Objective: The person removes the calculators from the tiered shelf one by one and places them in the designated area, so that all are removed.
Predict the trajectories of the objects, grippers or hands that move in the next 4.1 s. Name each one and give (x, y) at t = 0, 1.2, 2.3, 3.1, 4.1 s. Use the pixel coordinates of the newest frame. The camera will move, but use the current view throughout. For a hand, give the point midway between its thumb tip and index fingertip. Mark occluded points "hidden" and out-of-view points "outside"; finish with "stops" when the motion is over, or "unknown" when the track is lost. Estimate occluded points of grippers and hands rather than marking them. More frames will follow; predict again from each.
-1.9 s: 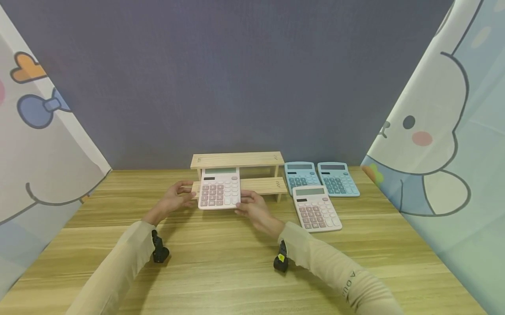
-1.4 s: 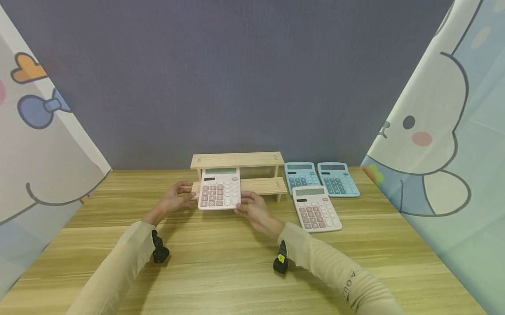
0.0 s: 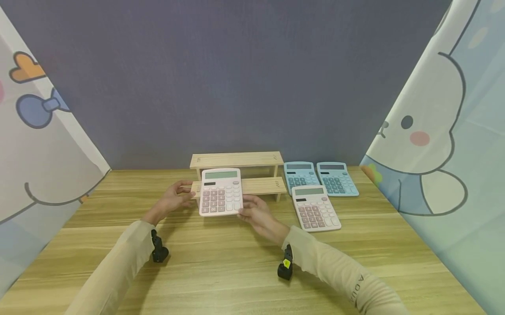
pink calculator: (221, 192) (225, 194) (248, 195) (268, 194) (293, 194)
right hand: (238, 207) (243, 210) (267, 212) (288, 211) (315, 212)

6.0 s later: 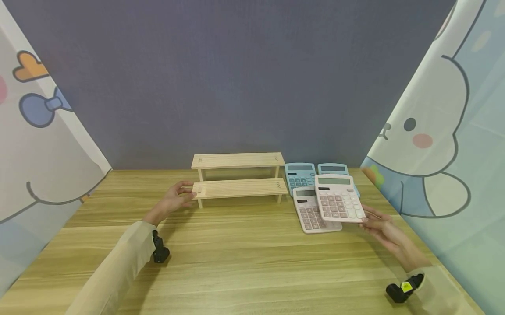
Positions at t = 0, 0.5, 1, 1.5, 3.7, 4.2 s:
pink calculator: (339, 198) (348, 200) (354, 204) stops
right hand: (367, 218) (379, 219) (387, 222) (389, 223) (386, 225) (382, 225)

